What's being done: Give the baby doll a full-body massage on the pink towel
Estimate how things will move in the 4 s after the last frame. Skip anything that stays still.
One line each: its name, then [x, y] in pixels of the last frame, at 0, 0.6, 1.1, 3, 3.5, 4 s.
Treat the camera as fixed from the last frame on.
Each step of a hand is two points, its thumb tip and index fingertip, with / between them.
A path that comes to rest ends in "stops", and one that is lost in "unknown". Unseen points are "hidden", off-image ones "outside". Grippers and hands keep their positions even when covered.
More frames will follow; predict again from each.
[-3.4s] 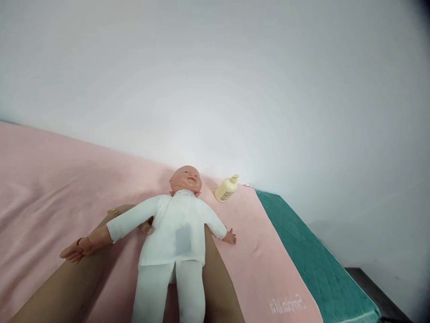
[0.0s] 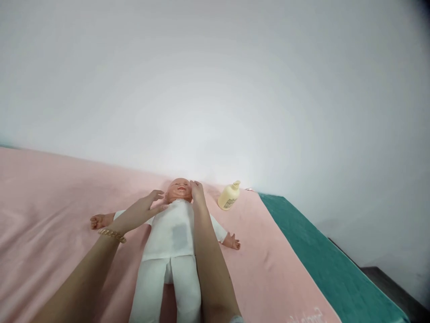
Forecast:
left hand: [170, 205]/[167, 194] [176, 180]/[174, 183] unknown

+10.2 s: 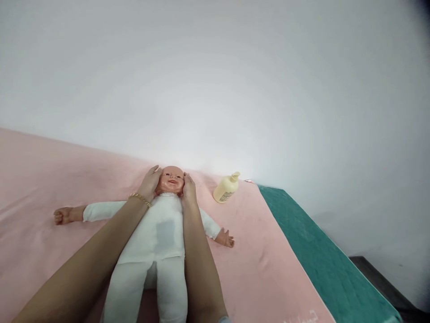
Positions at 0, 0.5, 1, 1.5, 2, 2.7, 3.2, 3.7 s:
left hand: [164, 170]/[160, 166] [169, 185]/[152, 168] [173, 192]/[158, 171] [170, 187]/[161, 173] [166, 183]/[162, 172] [170, 187]/[162, 173] [166, 183]/[160, 172] unknown

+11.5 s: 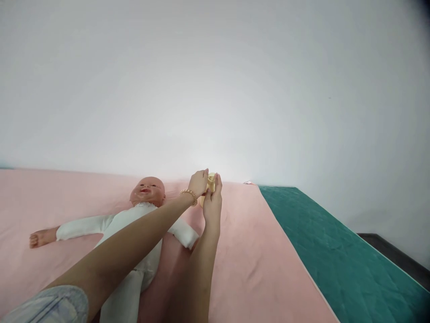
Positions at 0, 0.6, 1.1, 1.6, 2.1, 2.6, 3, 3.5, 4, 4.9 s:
baby doll in white outfit: [133, 244] [133, 244] [133, 244] [133, 244] [131, 248] [135, 248] [140, 245] stops
left hand: [210, 169]/[209, 181] [203, 169]/[201, 183] [152, 184]/[161, 176] [104, 202]/[127, 202] [87, 199]/[108, 209] [120, 268]/[137, 266] [136, 240]/[151, 224] [123, 220]/[131, 208] [113, 220]/[125, 214] [131, 251]/[148, 241]
right hand: [210, 188]/[218, 174] [209, 189]/[217, 173] [133, 183]/[144, 162] [71, 222]/[108, 196] [90, 256]/[100, 233] [144, 223]/[162, 207] [154, 221]/[166, 208] [145, 224]/[155, 209] [90, 261]/[89, 246] [155, 226]/[162, 213]

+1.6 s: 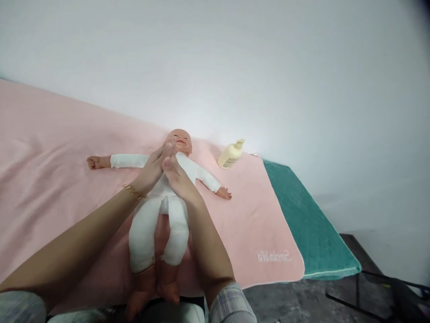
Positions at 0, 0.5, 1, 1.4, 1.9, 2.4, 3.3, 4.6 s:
left hand: [169, 145]/[177, 149] [150, 139]/[161, 151] [184, 194]/[191, 196] [181, 179]/[187, 171] [164, 163]/[165, 155] [155, 161]/[159, 159] [182, 186]/[189, 182] [152, 162]/[160, 157]
right hand: [162, 155]/[166, 141] [154, 183]/[152, 169] [184, 169]/[192, 160] [190, 168]/[195, 161] [186, 170]/[189, 160] [157, 186]/[149, 176] [191, 173]/[192, 164] [150, 198]/[143, 185]

